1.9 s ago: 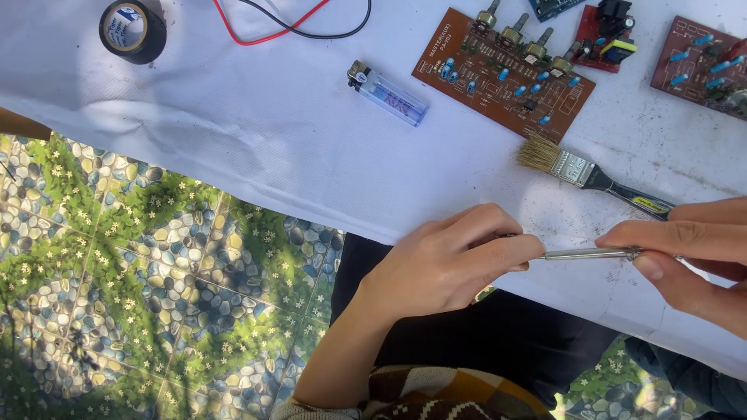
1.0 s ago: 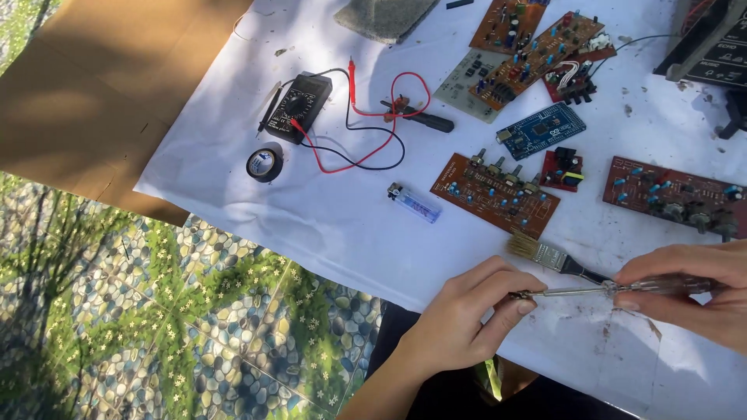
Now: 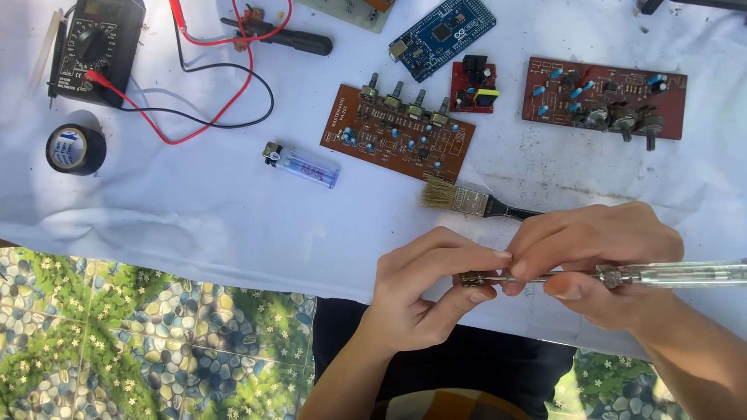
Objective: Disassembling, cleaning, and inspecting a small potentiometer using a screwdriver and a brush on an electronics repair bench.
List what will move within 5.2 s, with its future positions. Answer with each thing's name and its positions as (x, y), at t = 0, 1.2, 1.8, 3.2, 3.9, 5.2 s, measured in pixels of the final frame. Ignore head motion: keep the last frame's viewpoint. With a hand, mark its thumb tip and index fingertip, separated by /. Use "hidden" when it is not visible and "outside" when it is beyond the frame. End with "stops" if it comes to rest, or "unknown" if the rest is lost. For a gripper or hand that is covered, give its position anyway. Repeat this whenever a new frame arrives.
clear-handled tester screwdriver: (624, 275) (652, 299) (657, 288) (584, 207) (573, 194) (567, 206)
small potentiometer: (472, 279) (480, 291) (501, 288) hidden hidden hidden
left hand: (492, 287)/(499, 258) (499, 300)/(487, 272) (512, 308)/(518, 273) (474, 226)/(493, 263) (472, 226)/(490, 270) (457, 222)/(474, 270)
right hand: (550, 279)/(515, 270) (626, 314)/(556, 294) (588, 303)/(547, 280) (510, 205)/(504, 240) (519, 187)/(504, 246) (507, 198)/(495, 254)

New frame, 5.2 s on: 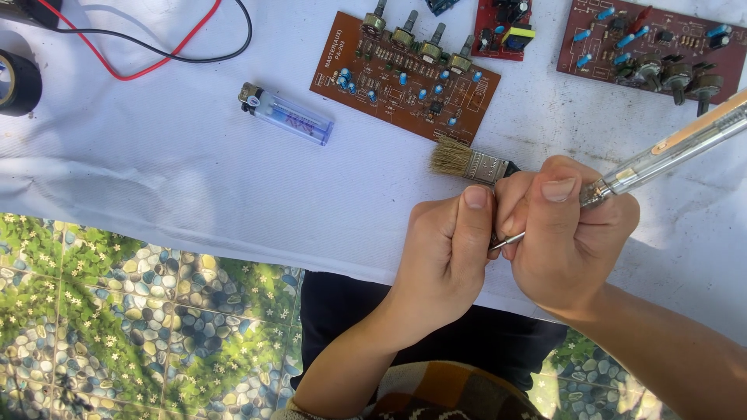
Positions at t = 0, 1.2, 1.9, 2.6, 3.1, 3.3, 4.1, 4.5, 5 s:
clear-handled tester screwdriver: (619, 182) (694, 227) (736, 234) (732, 239) outside (745, 266) (696, 261) (688, 237) outside
left hand: (478, 196)/(490, 251) outside/(194, 408) outside/(337, 417) (407, 356)/(397, 340) outside (397, 373)/(391, 379) (568, 399)/(520, 371) (502, 339)/(468, 343) (457, 304)/(487, 292)
right hand: (545, 169)/(516, 234) outside/(658, 210) (741, 181)/(705, 213) outside/(717, 216) outside/(708, 255) outside/(700, 250) outside/(671, 234) outside/(657, 211) (744, 208)/(651, 208)

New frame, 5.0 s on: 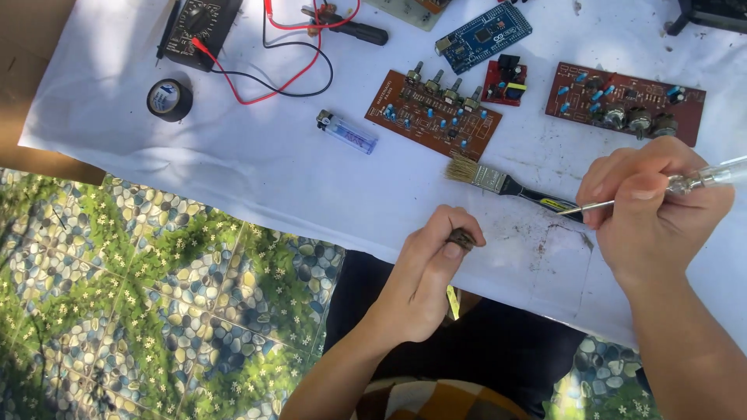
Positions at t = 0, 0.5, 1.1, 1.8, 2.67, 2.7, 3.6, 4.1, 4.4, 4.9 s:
clear-handled tester screwdriver: (680, 184) (651, 211) (623, 217) (607, 229) (612, 209) (612, 219) (589, 201) (600, 204) (591, 218) (589, 206)
small potentiometer: (461, 239) (485, 208) (494, 229) (495, 237) (498, 245) (498, 245) (507, 267) stops
left hand: (453, 240)/(479, 247) (481, 215)/(501, 202) (490, 232)/(509, 221) (497, 240)/(512, 237) (499, 243)/(517, 239) (499, 243)/(517, 239) (498, 264)/(517, 262) (501, 261)/(520, 257) (502, 265)/(521, 265) (501, 265)/(523, 263)
right hand: (643, 177)/(607, 199) (625, 203)/(559, 224) (585, 225)/(563, 227) (561, 232)/(544, 240) (568, 210)/(547, 237) (569, 217)/(548, 241) (519, 219)/(531, 257) (527, 226)/(534, 257) (512, 245)/(528, 262) (518, 234)/(527, 261)

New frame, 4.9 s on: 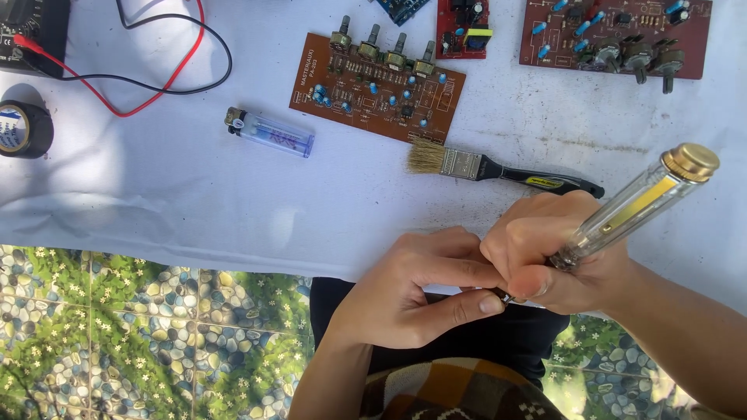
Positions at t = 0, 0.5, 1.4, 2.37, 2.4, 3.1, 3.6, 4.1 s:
clear-handled tester screwdriver: (609, 224) (587, 225) (679, 236) (666, 274) (666, 273) (692, 273) (691, 257) (695, 259)
small potentiometer: (502, 296) (508, 302) (495, 294) (491, 279) (491, 282) (512, 288) stops
left hand: (498, 301)/(524, 289) (498, 302)/(520, 292) (497, 301)/(514, 287) (514, 297)/(503, 260) (515, 298)/(503, 264) (533, 305)/(517, 265) (531, 299)/(518, 261) (535, 307)/(525, 260)
right hand: (520, 284)/(530, 291) (494, 276)/(538, 278) (620, 259)/(567, 275) (606, 304)/(583, 290) (614, 307)/(584, 288) (678, 304)/(607, 263) (677, 276)/(606, 252) (689, 285)/(607, 254)

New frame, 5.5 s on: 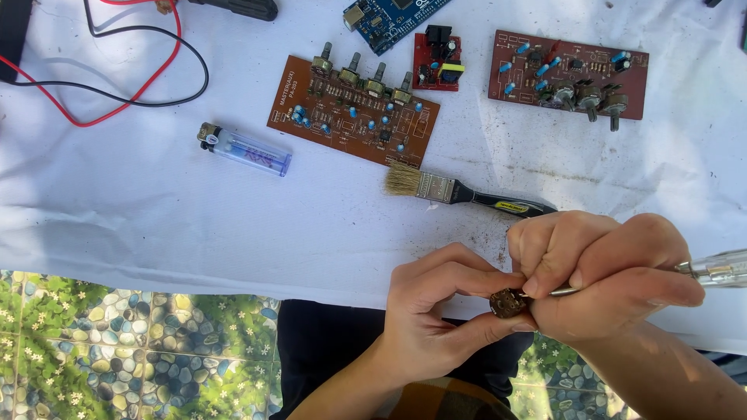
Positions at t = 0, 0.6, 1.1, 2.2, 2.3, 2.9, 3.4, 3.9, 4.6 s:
clear-handled tester screwdriver: (691, 271) (694, 274) (677, 256) (644, 251) (600, 247) (645, 267) (670, 279) (734, 298) (609, 214)
small potentiometer: (508, 303) (509, 302) (458, 277) (435, 247) (434, 246) (432, 247) (429, 248) (427, 249) (429, 299)
left hand: (524, 324)/(513, 282) (526, 325)/(520, 279) (469, 289)/(456, 245) (444, 255)/(430, 247) (442, 253)/(429, 245) (437, 254)/(426, 248) (435, 255)/(426, 247) (434, 256)/(423, 250) (422, 297)/(429, 292)
right hand: (684, 283)/(583, 273) (701, 296)/(592, 273) (726, 265)/(645, 223) outside/(617, 265) (703, 221)/(580, 257) (717, 264)/(619, 280) outside/(637, 289) outside/(687, 293) (508, 269)/(504, 266)

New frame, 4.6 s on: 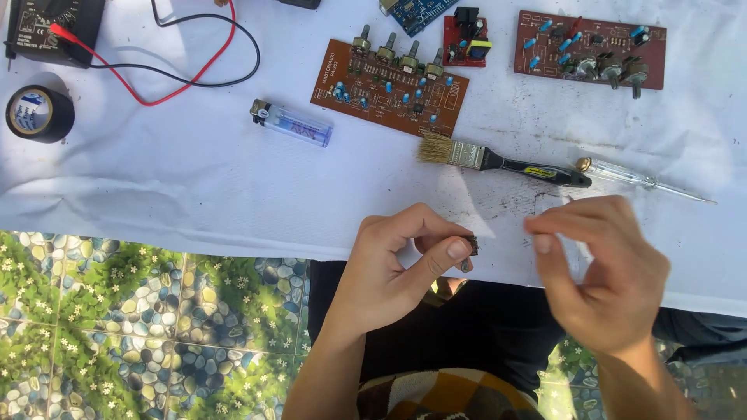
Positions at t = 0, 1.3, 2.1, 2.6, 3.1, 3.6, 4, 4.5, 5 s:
small potentiometer: (468, 250) (462, 237) (458, 248) (457, 251) (461, 240) (452, 252) (291, 228) (232, 197) (249, 138)
translucent blue lighter: (292, 123) (292, 123) (292, 123) (292, 123) (292, 123) (292, 123) (292, 123) (312, 100) (322, 133)
left hand: (463, 246)/(467, 246) (457, 234)/(457, 237) (453, 241)/(452, 247) (449, 248)/(450, 253) (449, 242)/(457, 236) (449, 272)/(460, 245) (291, 240)/(270, 199) (228, 208)/(216, 184) (235, 156)/(228, 137)
right hand: (539, 228)/(535, 226) (478, 229)/(476, 236) (478, 245)/(469, 248) (478, 245)/(469, 249) (478, 234)/(475, 238) (480, 245)/(474, 254) (341, 159)/(340, 154) (318, 101)/(298, 108) (271, 142)/(269, 135)

